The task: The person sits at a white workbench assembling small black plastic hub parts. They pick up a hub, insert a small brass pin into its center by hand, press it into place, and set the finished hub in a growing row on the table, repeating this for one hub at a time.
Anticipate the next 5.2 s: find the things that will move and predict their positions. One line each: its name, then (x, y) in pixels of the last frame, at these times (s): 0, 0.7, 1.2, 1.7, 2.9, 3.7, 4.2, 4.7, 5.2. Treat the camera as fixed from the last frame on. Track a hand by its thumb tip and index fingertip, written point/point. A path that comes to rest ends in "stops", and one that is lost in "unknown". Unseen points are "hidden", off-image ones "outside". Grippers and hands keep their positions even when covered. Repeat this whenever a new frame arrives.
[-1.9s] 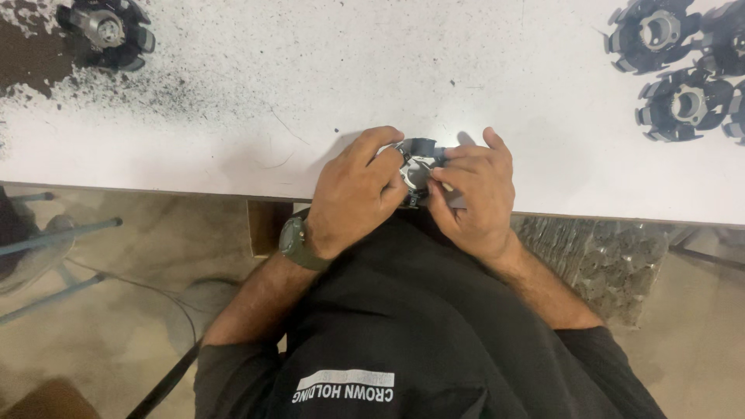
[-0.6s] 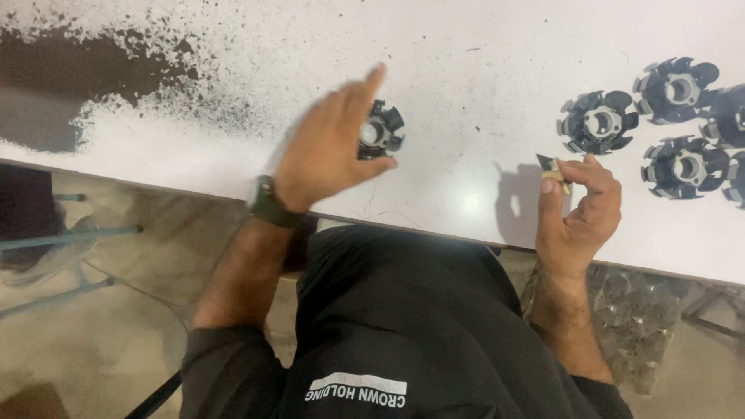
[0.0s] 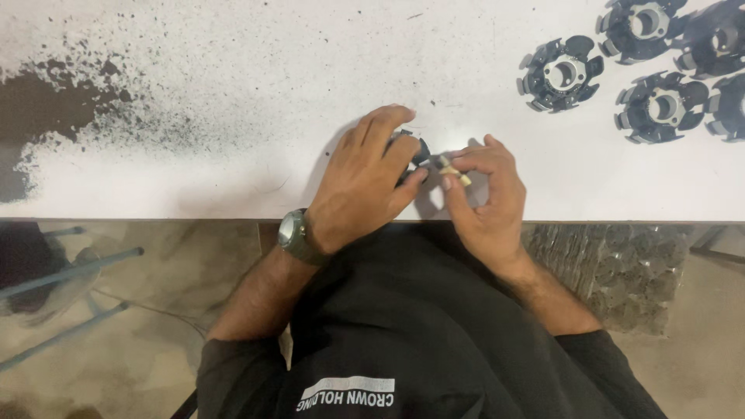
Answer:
small blade with taped handle: (452, 171) (432, 183) (432, 180) (429, 183) (438, 170) (431, 183) (433, 165) (430, 191) (508, 139)
black plastic hub: (400, 159) (399, 170) (402, 169) (396, 174) (399, 174) (404, 178) (408, 179) (407, 179) (486, 146)
left hand: (419, 177)/(413, 152) (403, 178)/(400, 167) (403, 170)/(399, 165) (397, 170)/(394, 164) (391, 169)/(393, 159) (389, 175)/(389, 164) (393, 181)/(393, 166) (395, 181)/(394, 168) (255, 91)/(195, 57)
right hand: (450, 176)/(461, 164) (426, 181)/(430, 170) (427, 182)/(434, 172) (427, 182)/(427, 173) (431, 169)/(437, 161) (425, 180)/(425, 174) (430, 169)/(432, 158) (421, 179)/(421, 171) (502, 140)/(512, 139)

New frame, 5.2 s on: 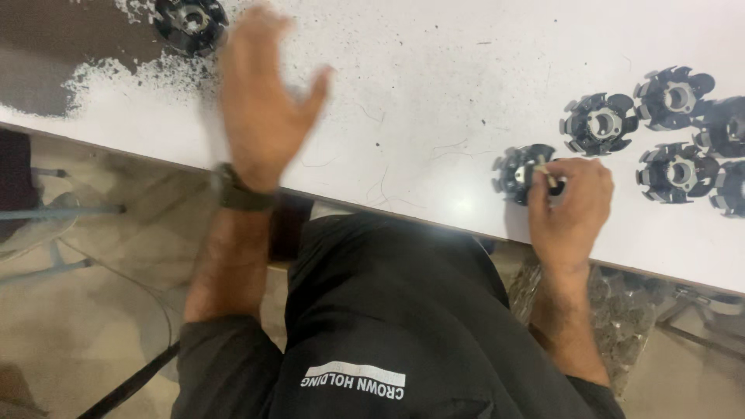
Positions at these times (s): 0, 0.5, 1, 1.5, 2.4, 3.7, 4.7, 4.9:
small blade with taped handle: (545, 173) (497, 161) (447, 242) (498, 194) (465, 203) stops
black plastic hub: (526, 175) (608, 168) stops
black plastic hub: (190, 20) (294, 71) (410, 162) (443, 180) stops
left hand: (329, 73)/(287, 27) (320, 112)/(280, 4) (417, 201)/(423, 115) (445, 194)/(457, 173) (436, 194)/(437, 182) (438, 189)/(436, 179) stops
right hand: (538, 174)/(549, 174) (497, 171)/(505, 160) (445, 244)/(450, 232) (495, 201)/(512, 190) (457, 201)/(467, 194) stops

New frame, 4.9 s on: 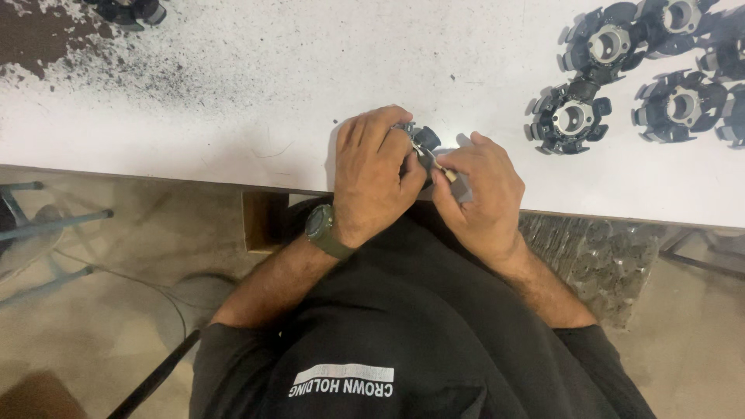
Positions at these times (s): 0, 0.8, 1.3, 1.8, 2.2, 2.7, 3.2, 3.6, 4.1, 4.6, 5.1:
small blade with taped handle: (443, 170) (455, 159) (442, 159) (445, 161) (438, 172) (434, 171) (452, 162) (583, 112) (584, 111) (592, 111) (492, 167)
black plastic hub: (411, 154) (408, 158) (403, 153) (404, 156) (409, 162) (413, 163) (433, 156) (558, 118) (561, 117) (563, 120) (571, 122)
black plastic hub: (126, 3) (126, 3) (126, 3) (126, 3) (126, 3) (126, 3) (126, 3) (126, 3) (223, 40) (410, 154) (416, 155)
left hand: (411, 156)/(406, 149) (394, 153)/(378, 140) (404, 146)/(396, 129) (395, 153)/(400, 143) (401, 149)/(402, 132) (396, 163)/(400, 144) (388, 166)/(388, 152) (170, 27)/outside (279, 114)/outside (440, 179)/(419, 101) (428, 163)/(424, 139)
right hand: (436, 170)/(445, 160) (449, 158)/(456, 150) (435, 157)/(440, 149) (437, 160)/(442, 151) (431, 167)/(437, 159) (428, 169)/(435, 161) (446, 156)/(452, 146) (574, 120)/(587, 117) (581, 124)/(594, 125) (589, 125)/(609, 116) (493, 176)/(515, 164)

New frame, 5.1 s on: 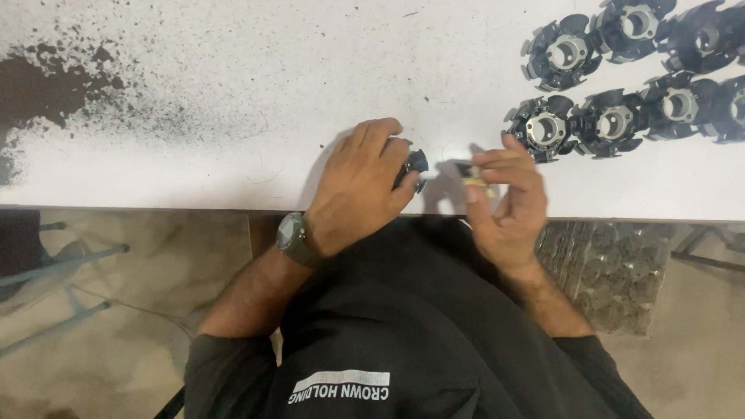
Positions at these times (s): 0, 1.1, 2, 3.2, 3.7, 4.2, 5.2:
small blade with taped handle: (470, 176) (431, 187) (433, 190) (440, 174) (428, 186) (424, 186) hidden
black plastic hub: (398, 170) (401, 176) (405, 174) (401, 183) (403, 184) (402, 183) (397, 189)
left hand: (411, 177)/(404, 155) (407, 180)/(403, 171) (403, 175)/(400, 167) (397, 180)/(401, 164) (392, 172)/(391, 160) (385, 175)/(386, 161) (396, 223)/(403, 138)
right hand: (472, 185)/(490, 171) (423, 187)/(428, 179) (424, 188)/(428, 180) (431, 172)/(437, 163) (423, 185)/(426, 176) (418, 186)/(420, 176) (432, 192)/(418, 171)

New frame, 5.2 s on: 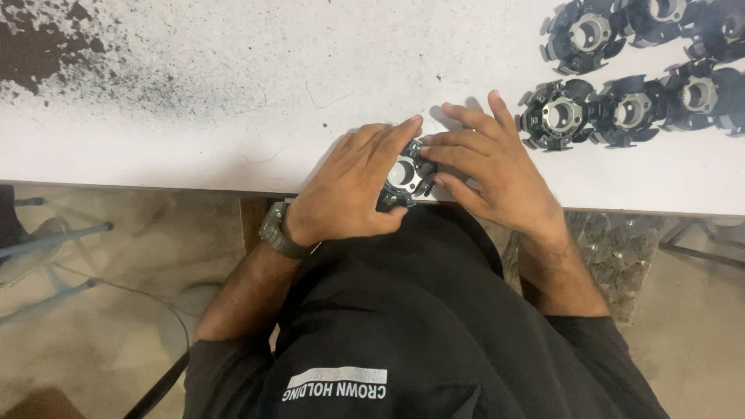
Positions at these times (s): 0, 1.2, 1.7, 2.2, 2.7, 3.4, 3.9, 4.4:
black plastic hub: (583, 35) (583, 35) (583, 35) (583, 35) (583, 35) (583, 37) (558, 144) hidden
black plastic hub: (629, 111) (615, 110) (741, 118) (730, 102) (741, 110) (703, 114) (617, 142) (672, 179)
black plastic hub: (558, 114) (558, 114) hidden hidden hidden (591, 29) (569, 138) hidden
black plastic hub: (403, 173) (579, 117) (574, 128) (563, 125) (562, 127) (605, 19) (598, 135) (657, 158)
black plastic hub: (695, 95) (695, 95) (695, 95) (695, 95) (715, 111) (662, 126) (607, 151) (645, 186)
black plastic hub: (734, 99) (734, 99) (734, 99) (692, 105) (706, 111) (664, 120) (596, 144) (648, 182)
left hand: (400, 209)/(414, 119) (577, 162)/(630, 57) (549, 171)/(589, 94) (546, 169)/(588, 91) (540, 169)/(587, 88) (589, 70)/outside (566, 171)/(636, 94) (628, 199)/(713, 113)
right hand: (438, 178)/(425, 155) (594, 153)/(636, 122) (657, 131)/(709, 128) (662, 113)/(716, 111) (682, 121)/(744, 116) (655, 128)/(707, 122) (572, 180)/(672, 137) (611, 192)/outside

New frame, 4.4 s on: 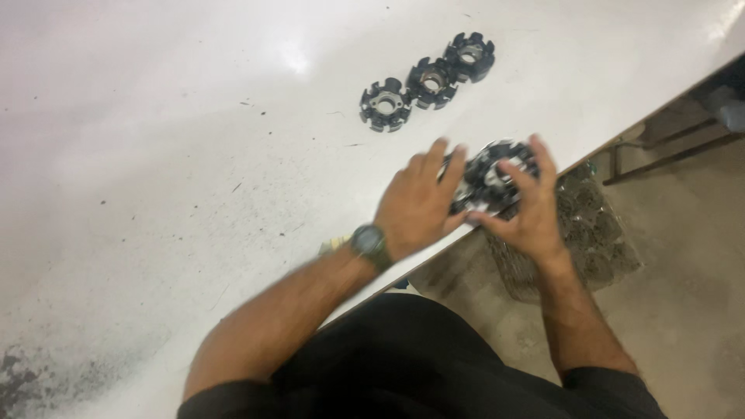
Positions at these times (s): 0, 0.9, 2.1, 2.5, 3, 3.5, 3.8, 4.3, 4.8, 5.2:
small blade with taped handle: (333, 246) (333, 246) (333, 246) (333, 246) (333, 246) (333, 246) (333, 246) (332, 253) (435, 164) (427, 168)
black plastic hub: (505, 172) (637, 13) (637, 13) (637, 13) (637, 13) (637, 13) (637, 13) hidden hidden hidden
black plastic hub: (454, 186) outside outside outside hidden hidden hidden hidden hidden hidden
black plastic hub: (385, 105) (433, 61) (465, 33) (403, 94) (335, 183) (536, 14) hidden hidden hidden hidden
black plastic hub: (431, 84) hidden (464, 42) (395, 103) (329, 193) (534, 29) hidden hidden hidden hidden
black plastic hub: (469, 57) (469, 57) (462, 51) (388, 111) (324, 203) (532, 45) hidden hidden hidden hidden
black plastic hub: (489, 191) (617, 36) (617, 36) (617, 36) (617, 36) (617, 36) (617, 36) hidden hidden hidden
black plastic hub: (497, 182) (626, 25) (626, 25) (626, 25) (626, 25) (626, 25) (626, 25) hidden hidden hidden
left hand: (472, 215)/(460, 141) (465, 88)/(437, 13) (187, 356)/(170, 358) (180, 364)/(173, 367) (174, 364)/(167, 368) (174, 365)/(168, 369) (174, 368)/(168, 371) (227, 330)/(202, 324) (391, 231)/(377, 190) (275, 280)/(235, 248)
right hand: (463, 216)/(506, 150) (520, 107)/(578, 66) (421, 47)/(450, 13) (385, 129)/(393, 96) (339, 211)/(327, 189) (428, 115)/(449, 87) (413, 124)/(427, 107) (342, 261)/(345, 240) (435, 150)/(446, 149) (441, 159)/(443, 151)

